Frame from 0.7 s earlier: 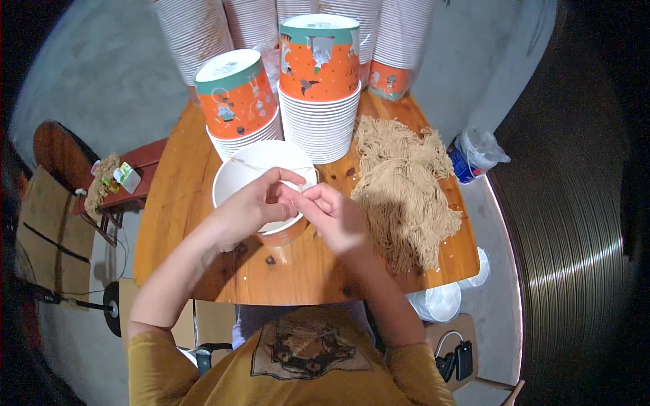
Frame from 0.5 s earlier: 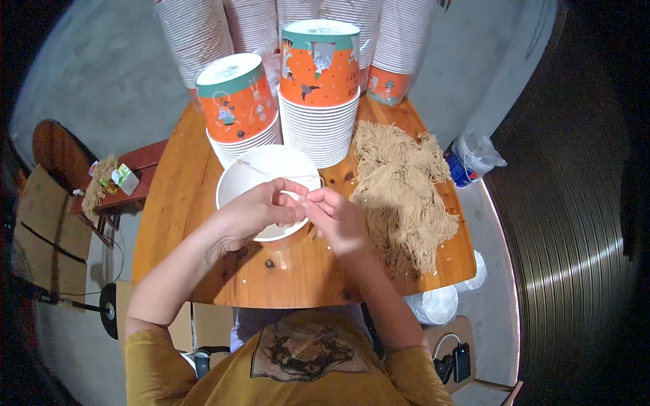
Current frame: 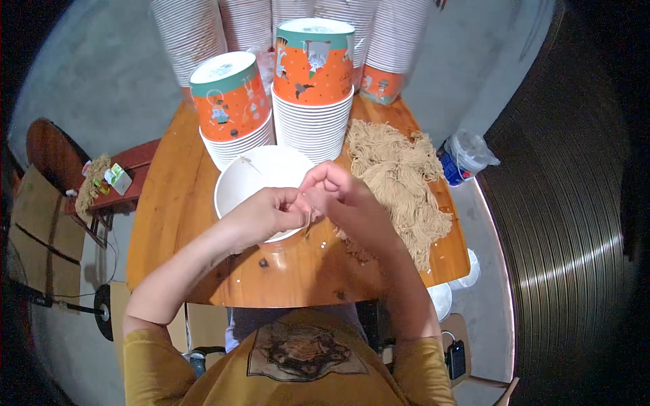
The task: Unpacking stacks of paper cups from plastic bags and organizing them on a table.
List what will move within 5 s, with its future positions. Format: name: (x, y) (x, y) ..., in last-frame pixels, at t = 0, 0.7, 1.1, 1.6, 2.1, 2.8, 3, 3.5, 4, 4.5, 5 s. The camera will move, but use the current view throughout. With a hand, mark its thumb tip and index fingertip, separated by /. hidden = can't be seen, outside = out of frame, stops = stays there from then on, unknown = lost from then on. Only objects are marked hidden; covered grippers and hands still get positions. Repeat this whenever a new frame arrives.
open paper tub with white interior: (267, 192) (272, 191) (276, 193) (281, 192) (281, 192) (281, 192) (281, 192) (281, 192) (281, 192) (281, 192) (292, 194)
piece of beige twine: (307, 211) (318, 200) (319, 206) (321, 214) (322, 216) (328, 211) (329, 210) (330, 209) (328, 213) (331, 219) (332, 208)
left hand: (309, 217)/(310, 219) (313, 219)/(311, 223) (311, 217)/(315, 213) (313, 223)/(317, 207) (311, 221)/(307, 216) (316, 219)/(316, 202) (319, 218)/(318, 197) (323, 217)/(321, 197) (317, 222)/(314, 217) (320, 223)/(313, 220) (318, 218)/(310, 212)
right hand: (310, 193)/(308, 189) (318, 221)/(327, 218) (304, 232)/(311, 232) (322, 222)/(325, 222) (321, 223)/(326, 225) (326, 224)/(329, 222) (330, 219)/(332, 219) (332, 223)/(335, 215) (335, 228)/(336, 224) (330, 231)/(335, 216) (341, 232)/(345, 228)

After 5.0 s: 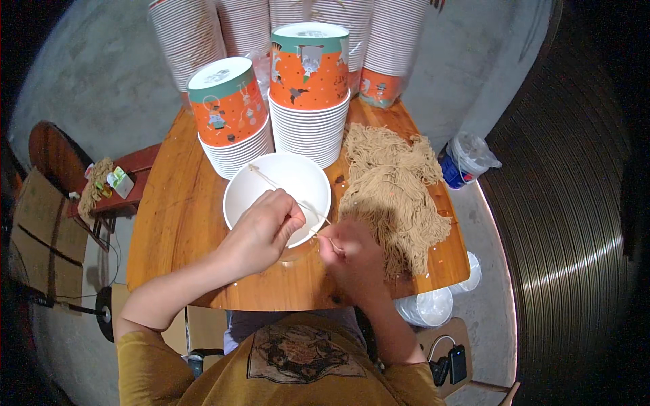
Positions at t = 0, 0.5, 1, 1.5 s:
open paper tub with white interior: (277, 199) (271, 209) (262, 221) (262, 216)
piece of beige twine: (314, 213) (294, 240) (260, 201) (249, 224)
left hand: (299, 223)/(292, 216) (250, 264)/(250, 255) (245, 248)/(235, 252) (246, 280)/(237, 271)
right hand: (323, 237)/(327, 233) (314, 232)/(314, 226) (248, 236)/(254, 229) (258, 213)/(265, 210)

